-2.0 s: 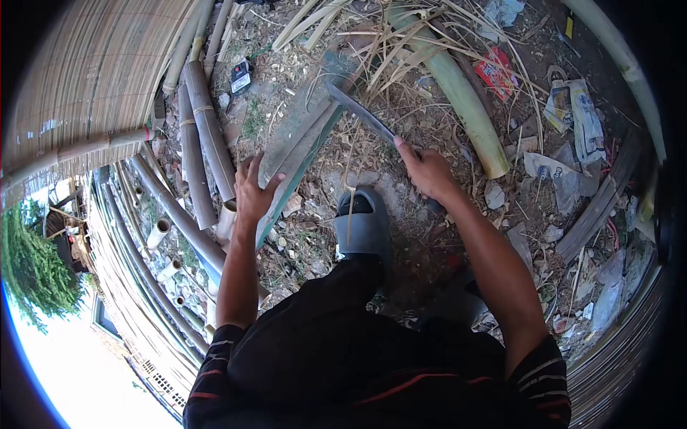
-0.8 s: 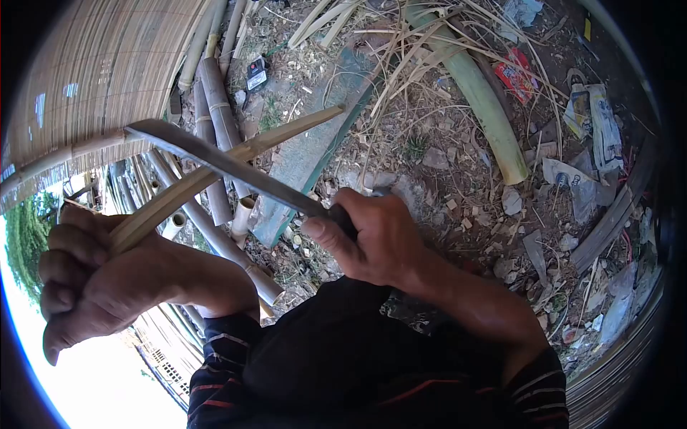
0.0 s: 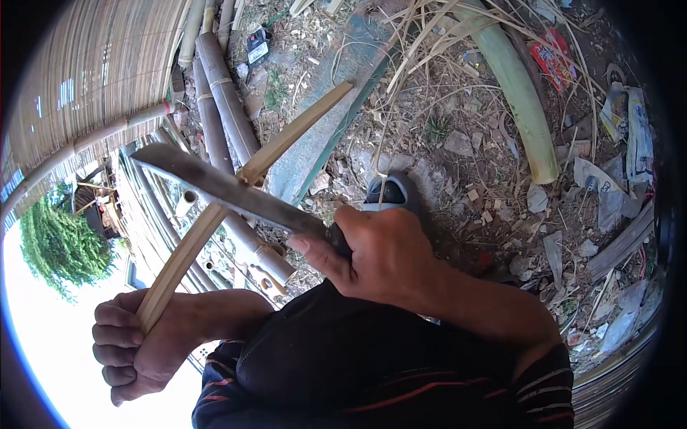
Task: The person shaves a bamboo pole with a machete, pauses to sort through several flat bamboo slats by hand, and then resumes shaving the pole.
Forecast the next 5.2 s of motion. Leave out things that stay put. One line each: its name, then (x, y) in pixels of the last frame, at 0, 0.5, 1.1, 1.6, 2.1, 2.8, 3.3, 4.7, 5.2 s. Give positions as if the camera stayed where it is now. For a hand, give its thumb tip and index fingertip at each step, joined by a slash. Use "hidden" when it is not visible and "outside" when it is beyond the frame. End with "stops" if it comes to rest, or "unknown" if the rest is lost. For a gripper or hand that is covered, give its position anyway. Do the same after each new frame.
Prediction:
machete with black handle: (258, 204) (281, 154) (314, 122) (258, 209) (382, 111) (272, 182) (287, 181) (325, 130) (393, 103)
flat bamboo slat: (218, 209) (230, 182) (228, 189) (237, 181) (225, 184) (225, 231) (235, 211) (246, 224) (236, 193)
left hand: (111, 404)/(138, 372) (97, 385)/(127, 358) (95, 381)/(122, 350) (94, 379)/(120, 345) (85, 364)/(111, 334) (127, 412)/(156, 383) (122, 410)/(154, 386) (147, 406)/(152, 415) (108, 372)/(124, 369)
right hand: (304, 265)/(359, 251) (309, 216)/(359, 208) (334, 166)/(378, 176) (326, 220)/(369, 208) (390, 151)/(424, 168) (304, 256)/(356, 251) (337, 205)/(379, 200) (345, 213)/(393, 229) (405, 132)/(434, 170)

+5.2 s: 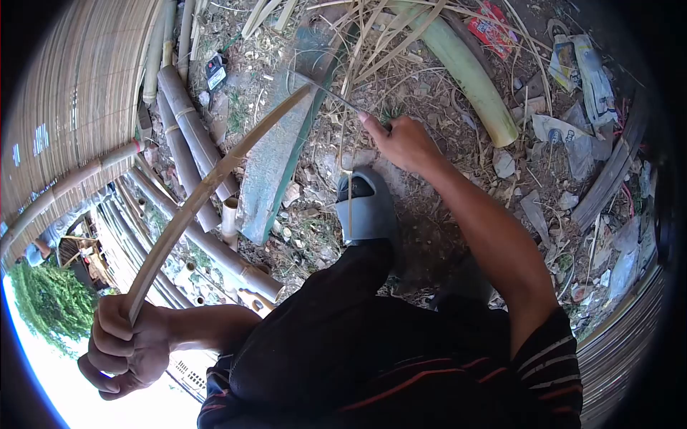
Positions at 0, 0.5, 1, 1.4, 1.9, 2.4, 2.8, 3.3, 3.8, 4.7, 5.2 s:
machete with black handle: (348, 104) (200, 265) (243, 187) (326, 107) (349, 130) stops
flat bamboo slat: (206, 188) (163, 191) (186, 173) (185, 175) (248, 227) (614, 166) (619, 139) (615, 147) stops
left hand: (101, 386)/(117, 381) (83, 366)/(105, 358) (78, 333)/(102, 338) (75, 325)/(96, 328) (55, 281)/(68, 293) (157, 145)/(189, 111) (181, 162)/(205, 132) (190, 158)/(210, 130) (184, 169)/(204, 139) (218, 60)/(215, 57) (253, 25)/(241, 25)
right hand: (358, 123)/(394, 155) (242, 260)/(291, 244) (281, 178)/(326, 186) (341, 129)/(378, 152) (402, 221)/(408, 173) (575, 229)/(576, 238) (591, 182)/(596, 189) (584, 184)/(603, 191) (584, 193)/(606, 199) (490, 178)/(495, 142) (399, 146)/(392, 125)

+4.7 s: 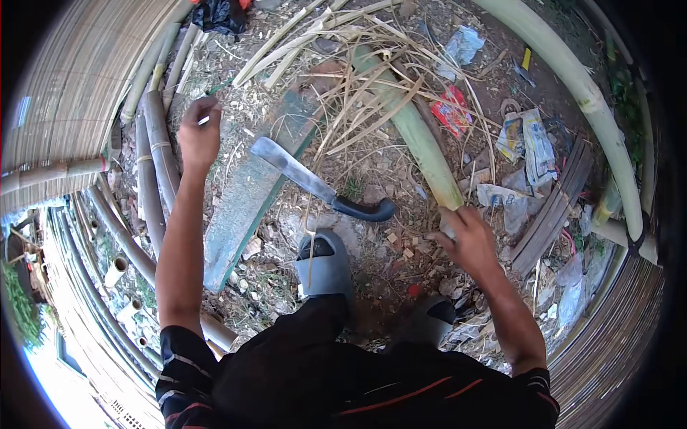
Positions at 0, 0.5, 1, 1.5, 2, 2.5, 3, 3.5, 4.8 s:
machete with black handle: (318, 188) (318, 192) (318, 196) (361, 185) (164, 276) (220, 225) (259, 190) (306, 170) (252, 208)
flat bamboo slat: (277, 36) (277, 37) (230, 32) (198, 273) (244, 243) (232, 245) (232, 218) (229, 211) (241, 228)
left hand: (219, 106)/(216, 102) (246, 77)/(235, 72) (125, 85)/(145, 80) unknown
right hand: (439, 239)/(445, 211) (362, 213)/(357, 194) (349, 228)/(357, 206) (382, 243)/(400, 229) (255, 307)/(291, 281) (275, 272)/(315, 266) (293, 225)/(320, 231) (326, 199)/(351, 214) (299, 233)/(329, 241)

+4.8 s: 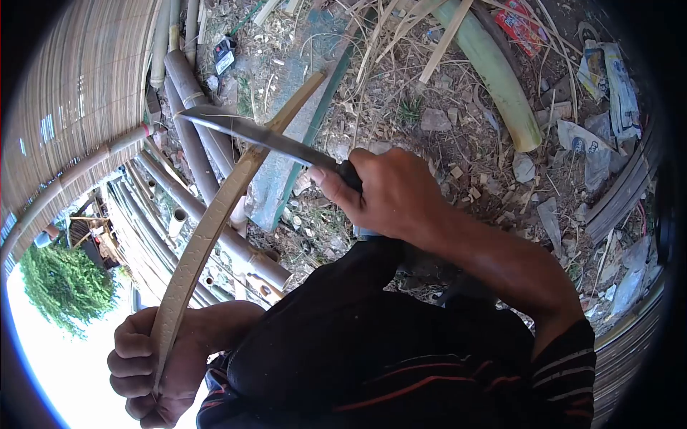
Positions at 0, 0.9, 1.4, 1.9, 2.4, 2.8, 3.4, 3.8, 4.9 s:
machete with black handle: (284, 146) (356, 90) (242, 175) (301, 123) (366, 95) (310, 124) (274, 192) (360, 102) (383, 101)
flat bamboo slat: (230, 193) (217, 185) (198, 186) (204, 172) (188, 175) (205, 210) (215, 208) (219, 192) (275, 178)
left hand: (130, 414)/(158, 390) (126, 416)/(130, 382) (98, 383)/(105, 356) (92, 364)/(104, 338) (80, 340)/(86, 322) (108, 386)/(124, 382) (130, 390)/(144, 394) (119, 379)/(132, 380) (316, 146)/(294, 126)
right hand: (325, 179)/(369, 184) (382, 114)/(420, 143) (290, 226)/(337, 227) (333, 161)/(373, 177) (383, 116)/(417, 147) (350, 162)/(390, 184) (325, 209)/(368, 211) (374, 136)/(408, 158) (410, 118)/(435, 153)

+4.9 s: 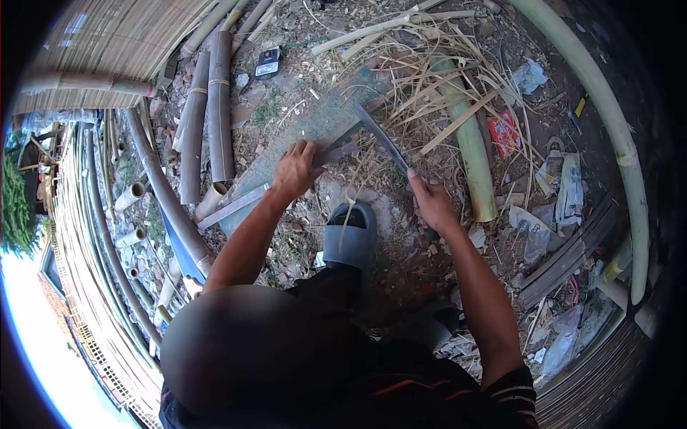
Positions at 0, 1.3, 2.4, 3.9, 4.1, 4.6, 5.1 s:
machete with black handle: (395, 156) (285, 147) (279, 169) (299, 186) (366, 148) (364, 161) (375, 153)
flat bamboo slat: (277, 184) (225, 161) (231, 151) (236, 145) (239, 146) (252, 146) (261, 142)
right hand: (412, 173)/(418, 206) (293, 195)/(319, 220) (308, 218)/(342, 226) (347, 210)/(372, 212) (370, 177)/(390, 193) (374, 191)/(391, 213) (380, 178)/(399, 197)

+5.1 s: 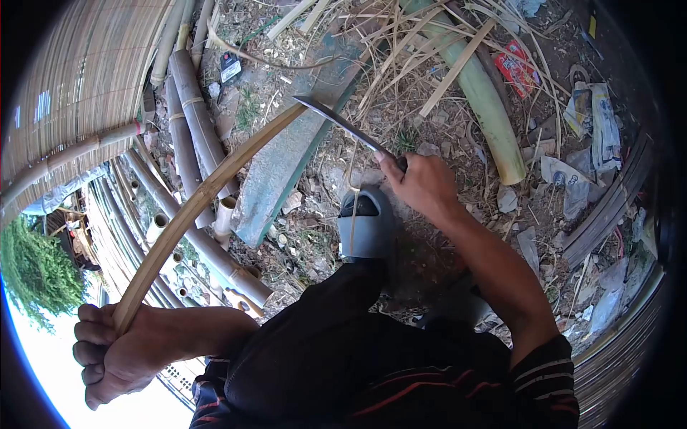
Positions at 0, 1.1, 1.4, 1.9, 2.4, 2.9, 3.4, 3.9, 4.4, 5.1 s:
machete with black handle: (361, 135) (278, 157) (314, 130) (347, 125) (223, 232) (243, 221) (338, 133) (304, 122) (224, 187) (353, 123)
flat bamboo slat: (206, 193) (218, 210) (216, 205) (204, 195) (204, 232) (190, 210) (200, 187) (172, 179) (180, 175) (190, 199)
left hand: (89, 409)/(105, 369) outside/(146, 408) outside/(136, 402) (82, 411)/(85, 371) (102, 399)/(95, 409) (83, 347)/(77, 358) (77, 335)/(72, 345) (55, 357)/(63, 333) (52, 342)/(70, 322) (65, 378)/(79, 360)
right hand: (373, 166)/(403, 179) (303, 203)/(344, 208) (332, 163)/(363, 180) (370, 149)/(401, 178) (276, 278)/(330, 269) (287, 247)/(333, 236) (358, 156)/(388, 180) (336, 163)/(372, 195) (274, 200)/(315, 210) (363, 144)/(391, 147)

